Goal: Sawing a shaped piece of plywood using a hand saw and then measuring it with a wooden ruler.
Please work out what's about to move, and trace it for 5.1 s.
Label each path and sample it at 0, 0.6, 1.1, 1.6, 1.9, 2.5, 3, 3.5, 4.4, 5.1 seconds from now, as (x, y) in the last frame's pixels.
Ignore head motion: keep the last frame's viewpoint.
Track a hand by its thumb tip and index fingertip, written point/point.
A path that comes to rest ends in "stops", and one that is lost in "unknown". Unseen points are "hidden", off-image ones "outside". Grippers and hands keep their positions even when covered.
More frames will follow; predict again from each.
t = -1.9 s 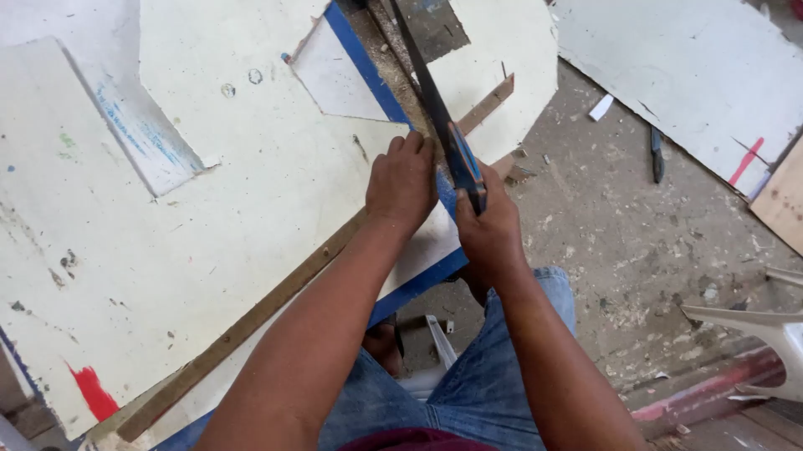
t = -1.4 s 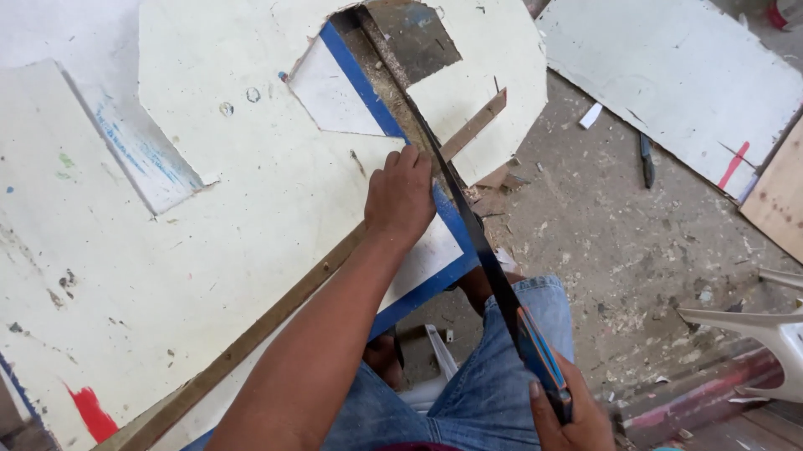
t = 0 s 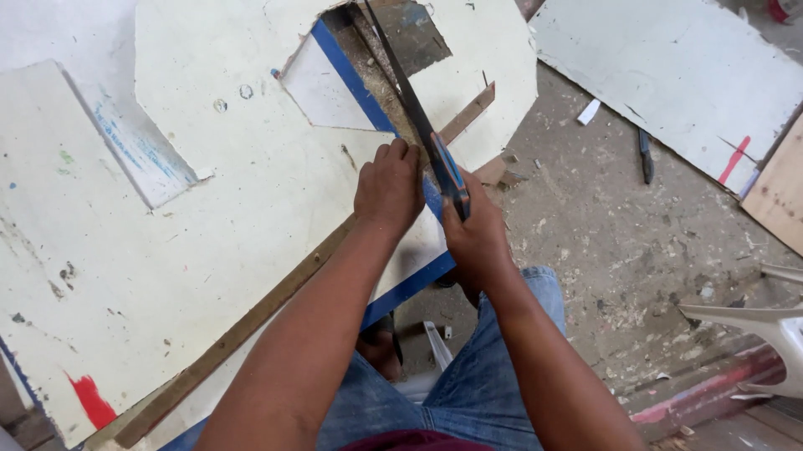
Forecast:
hand saw with blue and black handle: (417, 115) (448, 186) (469, 236) (424, 130) (448, 188) (414, 108) (494, 287) (416, 120) (418, 119) (439, 170)
right hand: (448, 201)/(452, 167) (485, 282)/(495, 257) (501, 333)/(511, 303) (454, 217)/(459, 199) (480, 276)/(488, 245) (447, 196)/(451, 162) (535, 398)/(546, 367) (446, 204)/(453, 172) (446, 207)/(452, 174) (472, 260)/(477, 237)

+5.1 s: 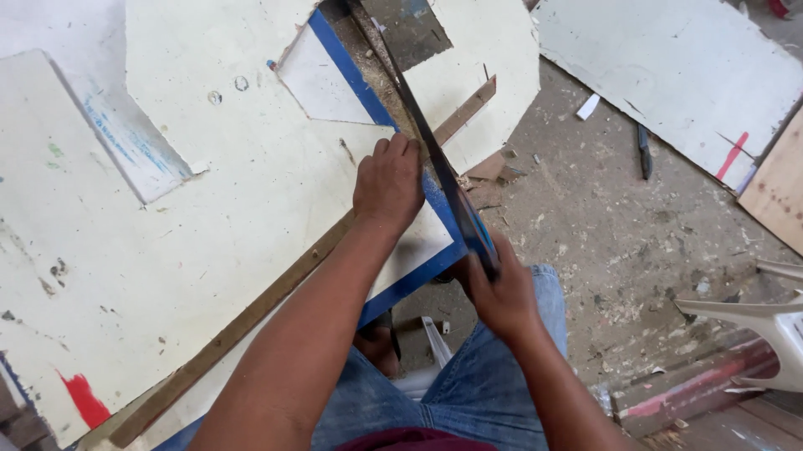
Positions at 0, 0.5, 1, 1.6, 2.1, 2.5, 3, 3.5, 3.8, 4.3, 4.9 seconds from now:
hand saw with blue and black handle: (440, 165) (478, 258) (428, 136) (481, 260) (440, 165) (478, 257) (442, 176) (454, 197) (426, 136) (473, 242) (471, 250)
right hand: (473, 257)/(479, 233) (517, 369)/(527, 333) (452, 227)/(456, 198) (516, 368)/(527, 331) (468, 256)/(475, 228) (520, 370)/(531, 330) (473, 269)/(482, 239) (489, 293)/(493, 260) (452, 220)/(458, 186) (505, 341)/(514, 306) (506, 355)/(517, 319)

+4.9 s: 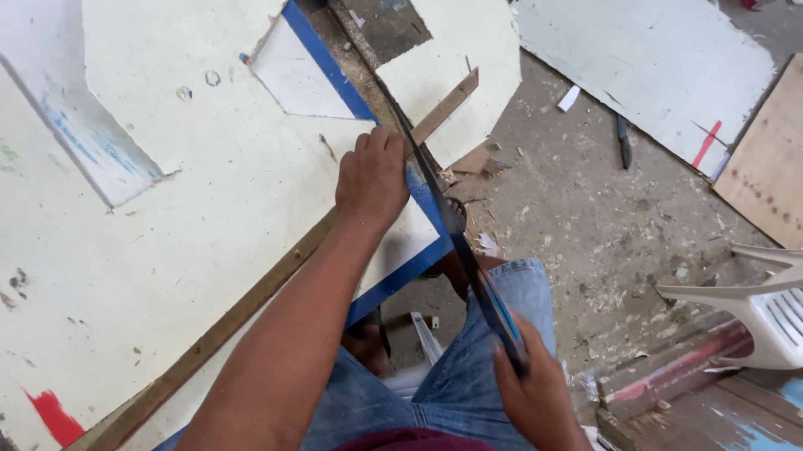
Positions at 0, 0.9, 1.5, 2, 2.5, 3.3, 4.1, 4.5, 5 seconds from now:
hand saw with blue and black handle: (459, 244) (470, 263) (409, 128) (463, 244) (432, 179) (416, 144) (405, 121) (486, 286) (410, 129)
right hand: (498, 348)/(507, 311) (508, 370)/(515, 334) (442, 217)/(447, 184) (501, 348)/(508, 312) (461, 269)/(466, 237) (453, 239)/(454, 208) (441, 209)/(445, 183) (513, 408)/(532, 361) (441, 219)/(450, 187)

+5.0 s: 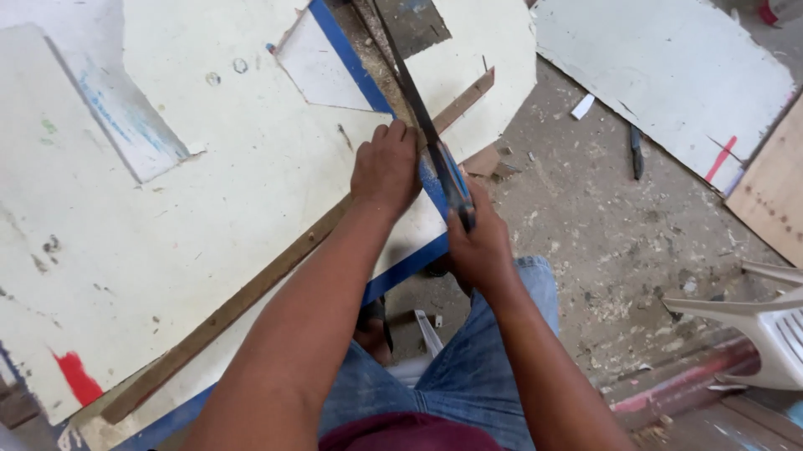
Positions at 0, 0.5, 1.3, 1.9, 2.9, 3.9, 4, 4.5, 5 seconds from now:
hand saw with blue and black handle: (424, 121) (461, 220) (471, 244) (453, 207) (477, 263) (475, 253) (457, 213) (447, 190) (430, 146)
right hand: (450, 211)/(459, 180) (496, 322)/(506, 289) (508, 353)/(521, 316) (481, 300)/(487, 265) (513, 370)/(522, 335) (511, 361)/(520, 326) (491, 312)/(498, 283) (470, 281)/(478, 248) (453, 231)/(461, 205)

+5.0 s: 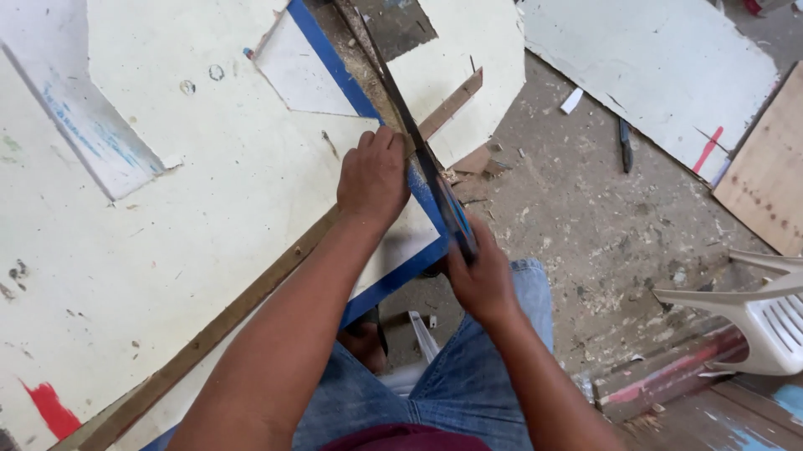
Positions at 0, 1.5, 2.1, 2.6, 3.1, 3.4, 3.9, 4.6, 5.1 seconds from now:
hand saw with blue and black handle: (420, 150) (477, 276) (427, 165) (436, 183) (411, 127) (422, 159) (455, 234) (429, 175) (410, 130)
right hand: (447, 237)/(454, 210) (516, 383)/(527, 347) (453, 255)/(460, 226) (465, 273)/(475, 250) (444, 223)/(456, 177) (467, 260)/(466, 219) (516, 337)/(491, 304) unknown

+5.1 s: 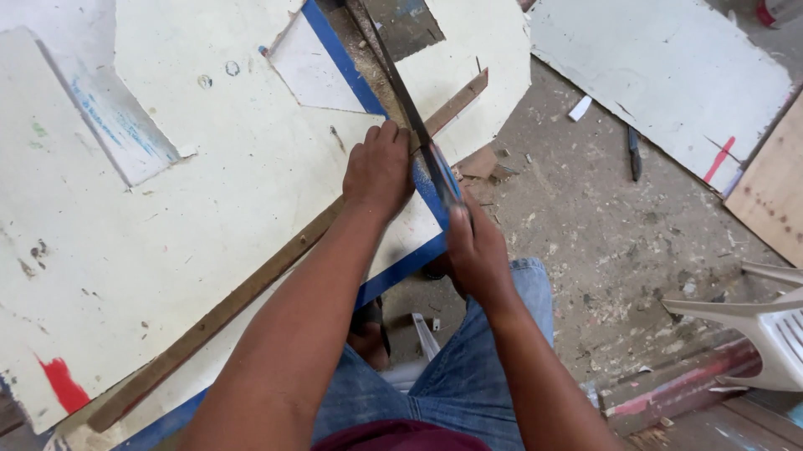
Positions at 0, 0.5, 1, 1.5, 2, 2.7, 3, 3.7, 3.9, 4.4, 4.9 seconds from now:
hand saw with blue and black handle: (415, 123) (454, 220) (444, 195) (420, 130) (477, 269) (443, 202) (469, 254) (481, 281) (462, 238) (435, 178) (425, 148)
left hand: (404, 157)/(407, 139) (403, 156)/(407, 141) (398, 161)/(406, 141) (392, 164)/(406, 147) (397, 163)/(410, 142) (401, 158)/(405, 143) (401, 156)/(407, 143) (397, 165)/(408, 142) (394, 168)/(409, 143) (389, 168)/(406, 144) (400, 158)/(405, 142)
right hand: (460, 213)/(460, 185) (504, 324)/(492, 293) (492, 299)/(481, 268) (468, 229)/(451, 218) (528, 371)/(513, 328) (496, 302)/(483, 268) (522, 370)/(510, 324) (532, 387)/(518, 350) (515, 344)/(500, 310) (484, 281)/(468, 261) (468, 241)/(466, 214)

